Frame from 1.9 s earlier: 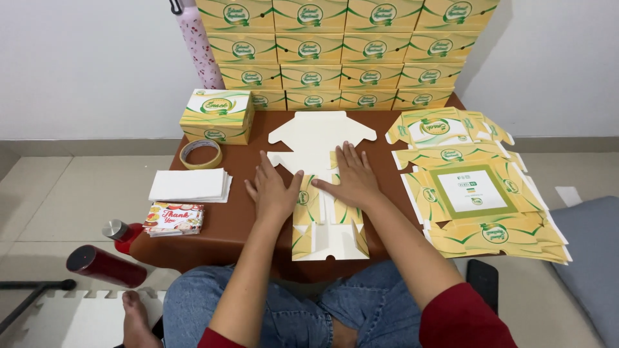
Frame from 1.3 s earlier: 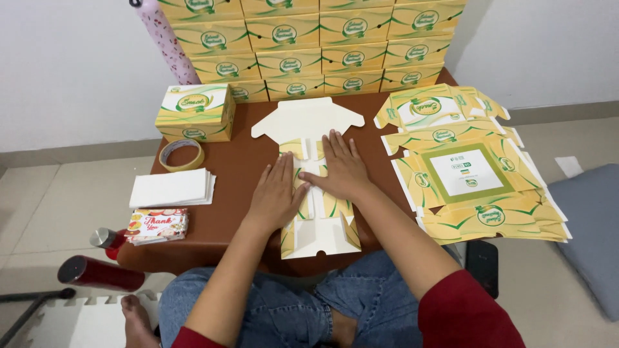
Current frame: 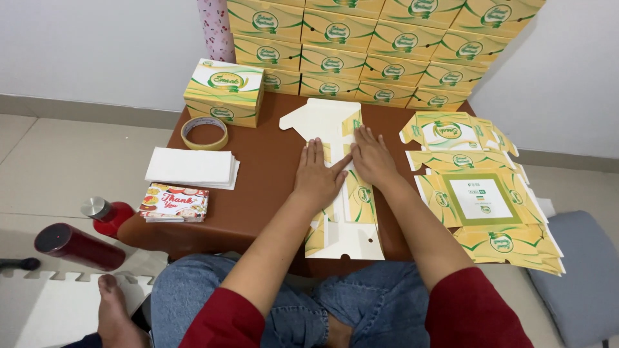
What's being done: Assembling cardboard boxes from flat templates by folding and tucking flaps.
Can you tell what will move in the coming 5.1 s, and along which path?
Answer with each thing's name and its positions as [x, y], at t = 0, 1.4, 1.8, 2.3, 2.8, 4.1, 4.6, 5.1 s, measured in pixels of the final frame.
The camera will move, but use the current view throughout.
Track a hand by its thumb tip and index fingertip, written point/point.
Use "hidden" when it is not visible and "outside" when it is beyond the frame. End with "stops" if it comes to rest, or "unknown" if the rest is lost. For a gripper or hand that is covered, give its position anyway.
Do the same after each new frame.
yellow cardboard snack box: [337, 181] [341, 182] [338, 184] [335, 186] [342, 185] [350, 178] [341, 175] [352, 191]
left hand: [348, 170]/[350, 155] [313, 137]/[287, 110] [336, 135]/[325, 117] [321, 128]/[318, 118] [300, 149]/[287, 138] [355, 200]/[352, 206] [361, 222]/[376, 213] [373, 259]/[355, 257]
right hand: [352, 143]/[355, 131] [336, 152]/[360, 131] [336, 155]/[358, 131] [369, 124]/[366, 126] [472, 243]/[457, 213] [385, 231]/[386, 228] [409, 220]/[387, 210] [452, 233]/[436, 229]

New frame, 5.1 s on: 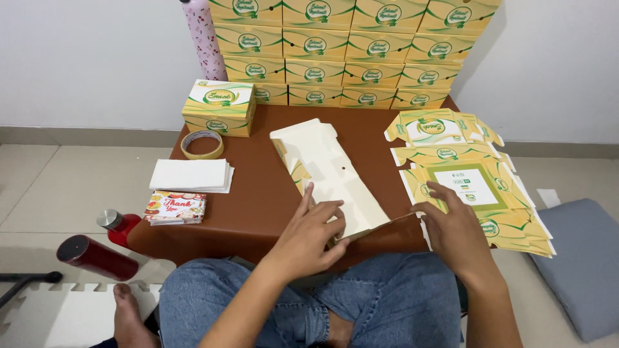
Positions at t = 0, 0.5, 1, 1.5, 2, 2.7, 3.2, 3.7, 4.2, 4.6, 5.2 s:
yellow cardboard snack box: [331, 184] [327, 171] [317, 164] [320, 164] [321, 162] [321, 159] [323, 156] [319, 156] [329, 161] [326, 157] [324, 169]
left hand: [350, 242]/[334, 242] [314, 240]/[330, 209] [293, 217]/[291, 220] [294, 205]/[296, 206] [303, 207]/[309, 190] [302, 206]/[307, 190] [303, 207]/[310, 194] [292, 202]/[294, 191] [325, 216]/[337, 201] [306, 185]/[314, 185] [308, 190]/[311, 191]
right hand: [428, 217]/[413, 214] [341, 253]/[328, 240] [318, 191]/[320, 193] [318, 192]/[325, 201] [350, 170]/[344, 163] [355, 180]/[352, 176] [339, 183]/[332, 183] [356, 176]/[344, 179] [329, 230]/[336, 210] [334, 216]/[335, 217] [336, 210]/[339, 210]

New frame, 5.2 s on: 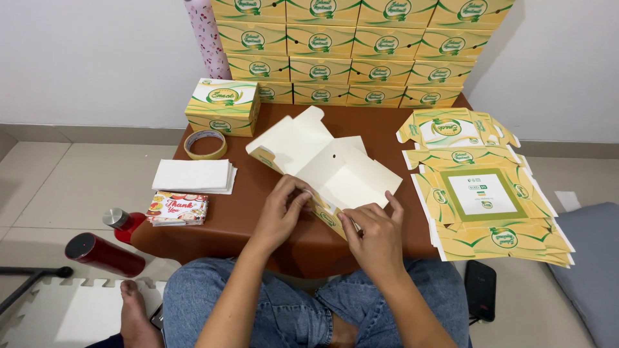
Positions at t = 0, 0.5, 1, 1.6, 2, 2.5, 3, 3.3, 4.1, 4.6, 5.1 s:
yellow cardboard snack box: [327, 172] [330, 168] [343, 181] [329, 178] [332, 169] [338, 170] [336, 170] [333, 171] [334, 163] stops
left hand: [311, 193]/[314, 194] [332, 206]/[340, 202] [318, 204]/[309, 210] [347, 238]/[332, 225] [333, 231]/[327, 235] [335, 233]/[331, 235] [338, 233]/[333, 240] [349, 236]/[339, 231] [304, 207]/[303, 181] [312, 213]/[304, 178] [313, 215]/[303, 180]
right hand: [339, 215]/[342, 215] [338, 216]/[341, 216] [392, 216]/[379, 204] [375, 222]/[358, 205] [367, 206]/[365, 202] [360, 211]/[357, 209] [361, 214]/[353, 216] [364, 213]/[344, 211] [352, 226]/[361, 186] stops

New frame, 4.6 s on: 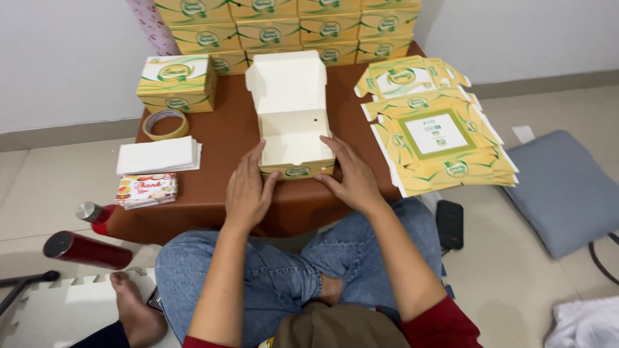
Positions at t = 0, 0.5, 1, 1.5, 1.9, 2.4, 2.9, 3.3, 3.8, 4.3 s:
white paper napkin: [157, 155] [157, 155] [157, 155] [157, 155] [157, 155] [157, 155] [155, 154] [155, 157] [155, 155] [146, 148]
left hand: [277, 172]/[263, 140] [277, 175]/[262, 142] [279, 177]/[265, 142] [278, 178]/[265, 142] [279, 174]/[260, 141] [268, 177]/[234, 141] [161, 165]/[164, 152] [166, 169]/[168, 158] [166, 168]/[168, 157] [168, 165]/[165, 151]
right hand: [317, 178]/[321, 138] [317, 182]/[321, 140] [318, 183]/[322, 143] [317, 181]/[320, 141] [314, 175]/[320, 136] [300, 175]/[319, 137] [197, 158]/[180, 156] [193, 163]/[185, 162] [195, 159]/[188, 162] [190, 152]/[181, 153]

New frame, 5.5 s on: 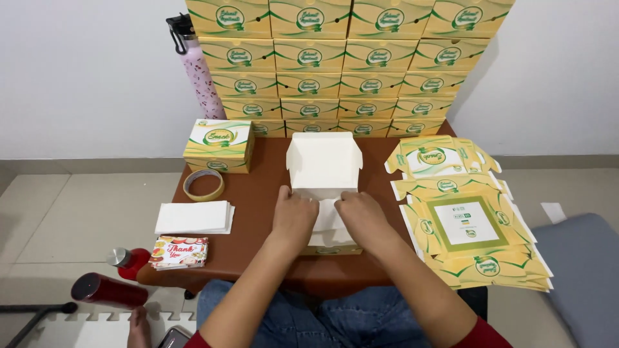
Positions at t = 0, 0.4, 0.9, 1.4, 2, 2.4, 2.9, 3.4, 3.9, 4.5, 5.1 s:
yellow cardboard snack box: [324, 193] [324, 193] [324, 193] [327, 198] [329, 224] [329, 226] [328, 223] [327, 226] [327, 225] [324, 230] [323, 228]
white paper napkin: [327, 217] [327, 220] [330, 222] [340, 243] [340, 243] [340, 243] [340, 243] [340, 243] [340, 243] hidden hidden
left hand: [298, 219]/[308, 218] [297, 221]/[306, 219] [297, 219]/[304, 219] [283, 157]/[276, 132] [285, 217]/[283, 194] [285, 224]/[283, 200] [290, 229]/[285, 201] [289, 228]/[285, 204] [284, 239]/[293, 210] [296, 257]/[294, 242] [293, 250]/[291, 239]
right hand: [347, 210]/[343, 213] [344, 215]/[338, 214] [342, 210]/[338, 210] [373, 154]/[376, 134] [369, 215]/[373, 190] [371, 217]/[364, 193] [368, 215]/[360, 194] [364, 218]/[357, 195] [370, 234]/[360, 205] [372, 246]/[359, 226] [363, 253]/[358, 237]

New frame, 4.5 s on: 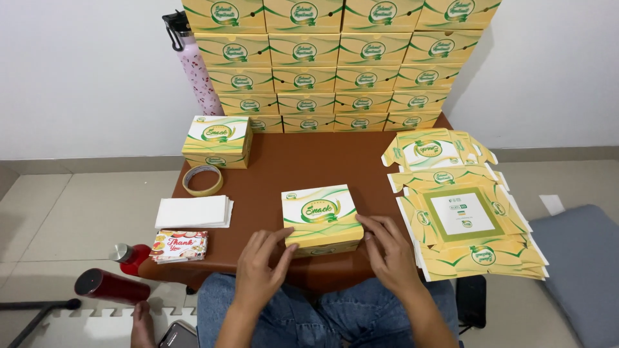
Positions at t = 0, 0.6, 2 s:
right hand: [369, 235]/[356, 215] [360, 241]/[355, 226] [349, 255]/[352, 234]

